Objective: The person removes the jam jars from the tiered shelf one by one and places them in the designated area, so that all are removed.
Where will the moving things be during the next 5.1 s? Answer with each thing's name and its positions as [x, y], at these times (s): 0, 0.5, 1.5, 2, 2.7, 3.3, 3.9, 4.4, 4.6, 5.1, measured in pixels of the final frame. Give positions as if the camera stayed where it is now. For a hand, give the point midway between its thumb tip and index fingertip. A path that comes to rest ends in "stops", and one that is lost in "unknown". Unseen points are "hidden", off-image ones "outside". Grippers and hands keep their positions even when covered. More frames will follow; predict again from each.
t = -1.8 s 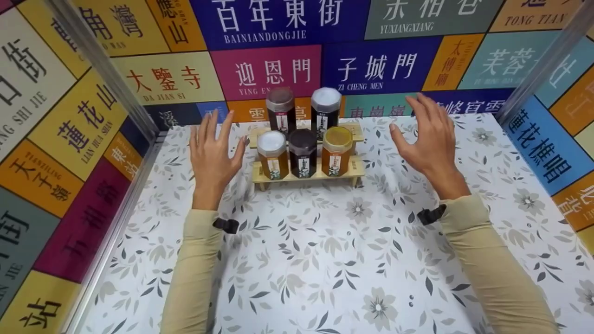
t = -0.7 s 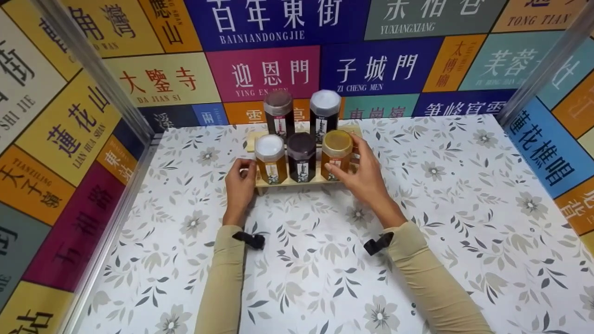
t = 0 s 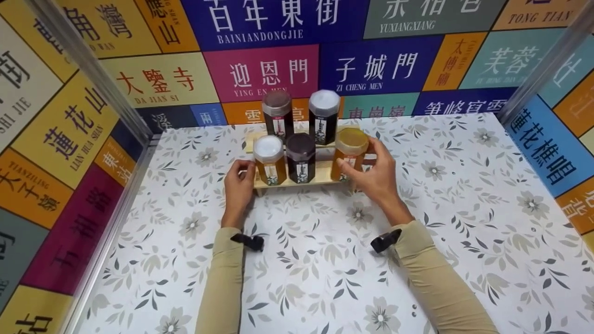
amber jam jar with gold lid: [349, 153] [382, 147] [376, 140] stops
dark purple jam jar with dark lid: [301, 158] [301, 158] [301, 158] [301, 158] [301, 158] [302, 157] [336, 154] [381, 148] [396, 146] [404, 150]
right hand: [356, 145] [389, 135] [381, 136] [383, 137] [326, 148] [309, 152] [344, 149] [390, 140] [403, 138] [410, 144]

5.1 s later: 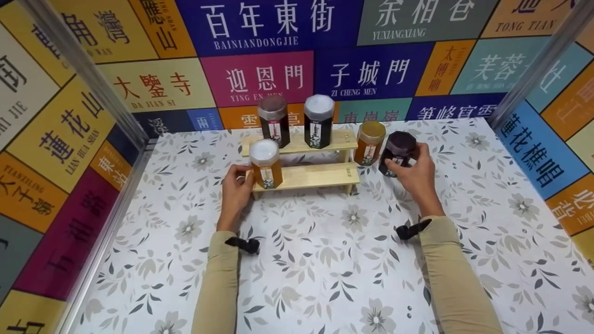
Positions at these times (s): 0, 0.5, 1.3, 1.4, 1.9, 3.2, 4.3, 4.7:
amber jam jar with white lid: [266, 163] [266, 163] [266, 163] [266, 163] [266, 163] [273, 167] [368, 162] [391, 159]
right hand: [403, 148] [402, 140] [392, 124] [379, 126] [313, 154] [280, 162] [376, 156] [400, 152]

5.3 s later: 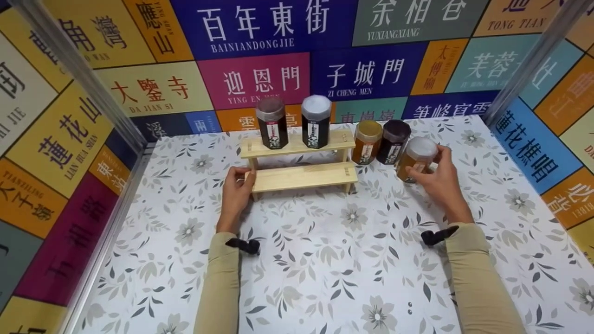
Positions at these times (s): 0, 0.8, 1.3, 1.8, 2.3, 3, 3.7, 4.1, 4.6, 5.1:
amber jam jar with white lid: [417, 159] [422, 141] stops
black jam jar with white lid: [316, 122] [316, 122] [316, 122] [316, 122] [316, 122] [316, 121] [320, 125] [333, 132] [361, 138] [382, 158]
right hand: [424, 153] [426, 139] [425, 139] [429, 129] [398, 111] [323, 121] [326, 124] [338, 131] [366, 139] [387, 157]

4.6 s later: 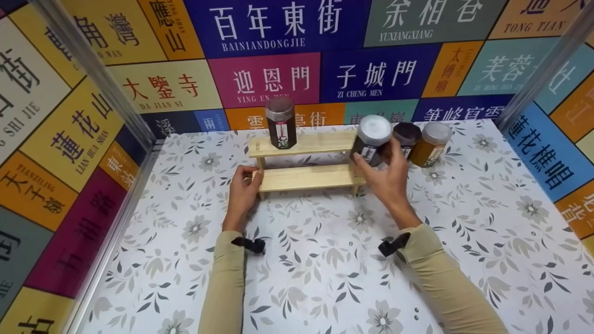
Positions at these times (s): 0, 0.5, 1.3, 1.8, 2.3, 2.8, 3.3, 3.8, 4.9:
black jam jar with white lid: [370, 140] [391, 161] [386, 167] stops
dark red jam jar with brown lid: [281, 123] [281, 123] [281, 123] [281, 123] [281, 123] [281, 123] [281, 123] [282, 123] [303, 140]
right hand: [375, 141] [396, 160] [392, 165] [395, 156] [379, 138] [318, 139] [296, 128] [291, 123] [309, 141]

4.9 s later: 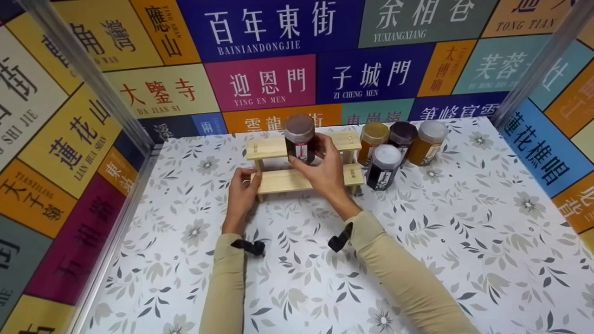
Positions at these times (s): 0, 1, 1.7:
dark red jam jar with brown lid: [300, 141] [398, 132] [421, 155]
right hand: [306, 142] [403, 133] [427, 154]

